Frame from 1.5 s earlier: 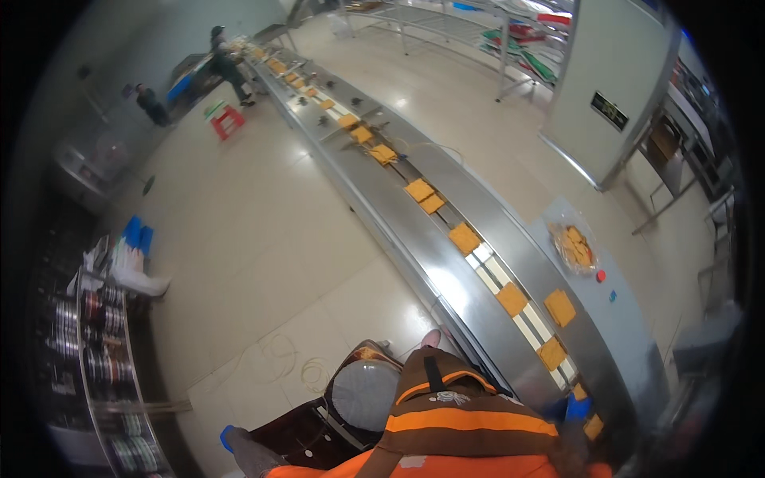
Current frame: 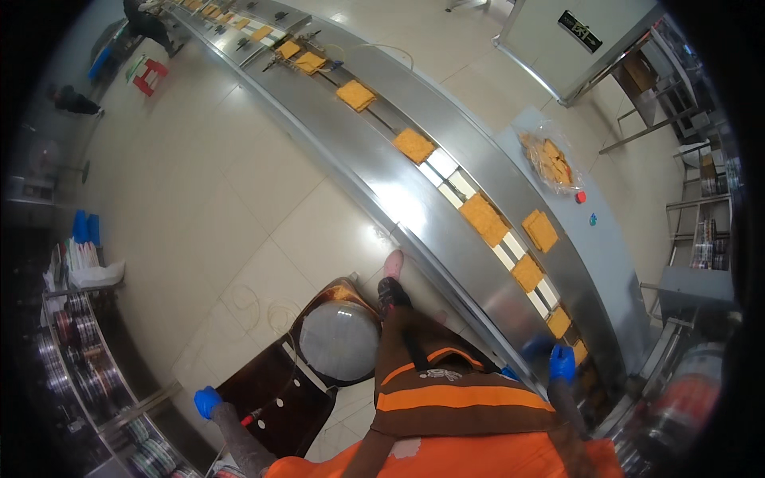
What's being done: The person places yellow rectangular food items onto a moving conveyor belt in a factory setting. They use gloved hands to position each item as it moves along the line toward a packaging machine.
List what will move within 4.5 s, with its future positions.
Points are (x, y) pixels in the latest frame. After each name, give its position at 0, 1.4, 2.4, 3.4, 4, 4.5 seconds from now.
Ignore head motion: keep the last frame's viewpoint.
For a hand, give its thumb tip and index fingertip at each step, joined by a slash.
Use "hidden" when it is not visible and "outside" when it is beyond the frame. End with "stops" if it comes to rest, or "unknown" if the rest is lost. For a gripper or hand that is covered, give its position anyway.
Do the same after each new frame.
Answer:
left hand: (206, 389)/(209, 393) (276, 212)/(259, 180) (346, 156)/(325, 110) (371, 130)/(366, 125) (500, 244)/(510, 229) (474, 237)/(494, 226)
right hand: (557, 345)/(559, 350) (555, 345)/(573, 350) (567, 349)/(570, 352) (571, 340)/(575, 344) (565, 348)/(563, 348) (563, 329)/(560, 332)

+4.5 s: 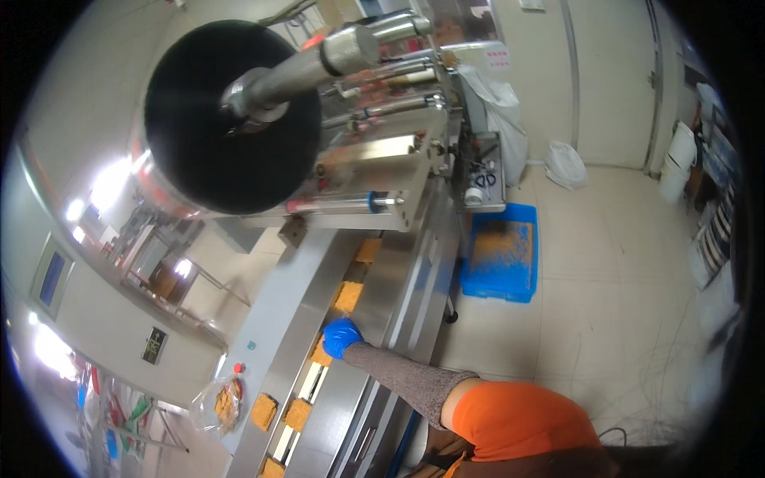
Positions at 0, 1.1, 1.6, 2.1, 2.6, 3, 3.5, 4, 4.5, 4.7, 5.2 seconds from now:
yellow food square: hidden hidden hidden outside outside (262, 466) (260, 402) (261, 409) stops
left hand: (274, 477)/(257, 472) outside outside outside outside (274, 451)/(249, 470) (275, 394)/(248, 413) (266, 401)/(241, 419) outside outside outside
right hand: (323, 344)/(331, 338) (335, 321)/(342, 312) (327, 343)/(330, 325) (325, 338)/(327, 330) (326, 332)/(331, 314) (328, 337)/(335, 328) (326, 337)/(331, 325) (327, 336)/(335, 325) (329, 334)/(331, 325) (335, 323)/(341, 313) (331, 319)/(330, 309)

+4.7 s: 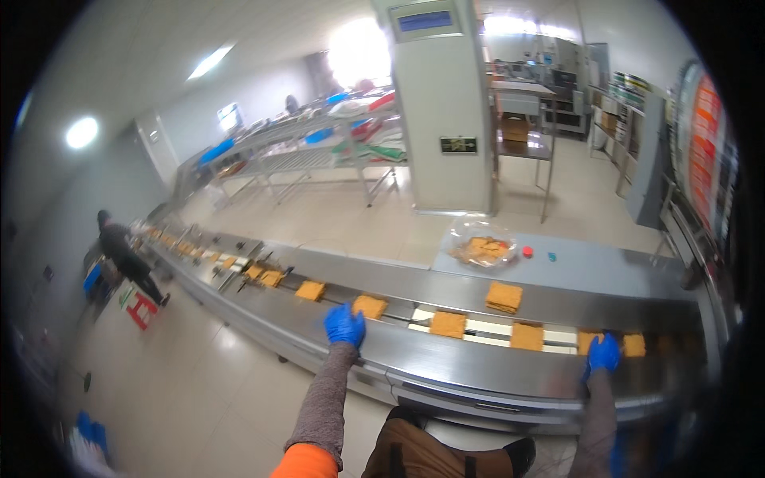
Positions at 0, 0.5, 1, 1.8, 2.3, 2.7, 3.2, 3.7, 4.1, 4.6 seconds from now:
left hand: (361, 313)/(351, 309) (369, 312)/(347, 299) (375, 312)/(367, 298) (556, 455)/(577, 427) outside/(533, 459) (415, 473)/(454, 456) (269, 329)/(283, 309) (290, 327)/(289, 297) (334, 367)/(352, 334) (267, 289)/(265, 265)
right hand: (597, 340)/(605, 341) (602, 334)/(609, 330) (604, 330)/(610, 332) (596, 331)/(610, 328) (564, 327)/(574, 330) (537, 323)/(556, 324) (490, 321)/(505, 326) (440, 312)/(451, 317) (410, 305)/(429, 309) (376, 299)/(399, 290)

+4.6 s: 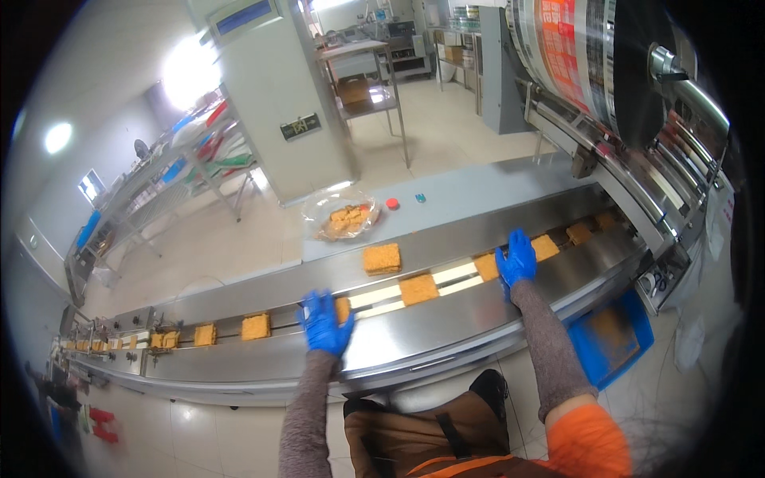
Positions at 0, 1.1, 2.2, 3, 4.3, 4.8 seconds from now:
left hand: (353, 319)/(324, 293) (255, 341)/(229, 333) (271, 337)/(247, 319) (215, 338)/(203, 341) (224, 335)/(209, 336) (232, 332)/(220, 332)
right hand: (496, 250)/(511, 232) (458, 287)/(461, 277) (501, 258)/(511, 252) (489, 259)/(497, 255) stops

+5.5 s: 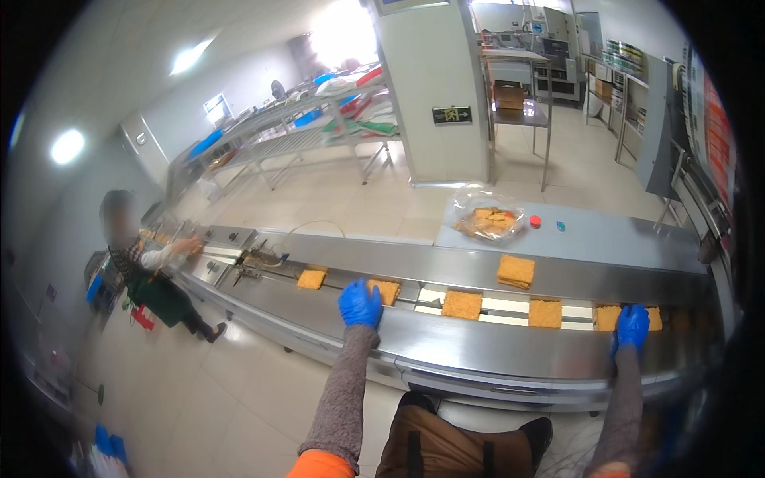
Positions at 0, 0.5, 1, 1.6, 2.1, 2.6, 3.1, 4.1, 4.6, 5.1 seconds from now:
stack of yellow food squares: (515, 271) (515, 271) (515, 271) (515, 271) (538, 304) (519, 309) (519, 309) hidden hidden hidden
yellow food square: (516, 268) (516, 268) (516, 268) (516, 268) (537, 302) hidden hidden hidden hidden hidden
stack of yellow food squares: hidden hidden hidden hidden hidden (344, 283) (396, 289) (508, 307) (554, 307) (651, 310)
left hand: (374, 288)/(362, 285) (388, 291)/(370, 287) (387, 290)/(370, 281) (401, 304)/(382, 290) (398, 305)/(379, 294) (395, 304)/(376, 292) (382, 283)/(354, 268) (496, 307)/(488, 296) (456, 304)/(446, 287) (399, 310)/(389, 296)
right hand: (627, 306)/(631, 311) (635, 304)/(642, 306) (631, 307)/(640, 307) (546, 284)/(557, 241) (537, 320)/(538, 284) (553, 308)/(557, 287) (611, 311)/(628, 301) (573, 315)/(579, 307) (537, 319)/(570, 283) (635, 318)/(659, 294)

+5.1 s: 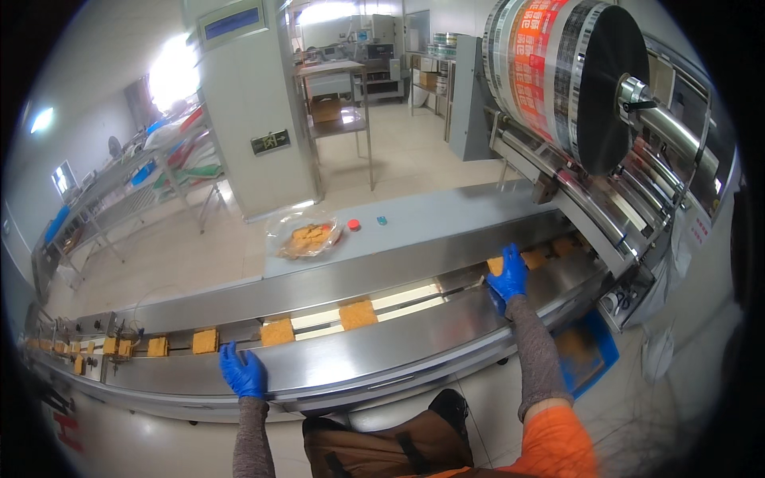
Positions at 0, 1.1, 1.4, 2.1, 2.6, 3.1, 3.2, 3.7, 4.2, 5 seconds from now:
stack of yellow food squares: (497, 265) (465, 278) (432, 294) (481, 274) hidden hidden hidden hidden hidden hidden
stack of yellow food squares: (79, 364) (79, 364) (79, 364) (79, 364) (79, 364) (79, 364) (79, 364) (86, 365) (92, 390) (190, 347)
left hand: (245, 354)/(232, 344) (249, 352)/(234, 345) (251, 353)/(235, 345) (192, 361)/(168, 367) (132, 383)/(119, 394) (92, 380)/(78, 372) (90, 377)/(78, 368) (93, 369)/(86, 371) (94, 393)/(95, 395) (171, 344)/(205, 332)
right hand: (486, 277)/(503, 247) (471, 272)/(472, 263) (443, 283)/(445, 278) (484, 273)/(490, 259) (290, 403)/(270, 389) (201, 416)/(194, 405) (198, 417)/(192, 407) (246, 447)/(236, 429) (214, 425)/(205, 416) (374, 323)/(378, 308)

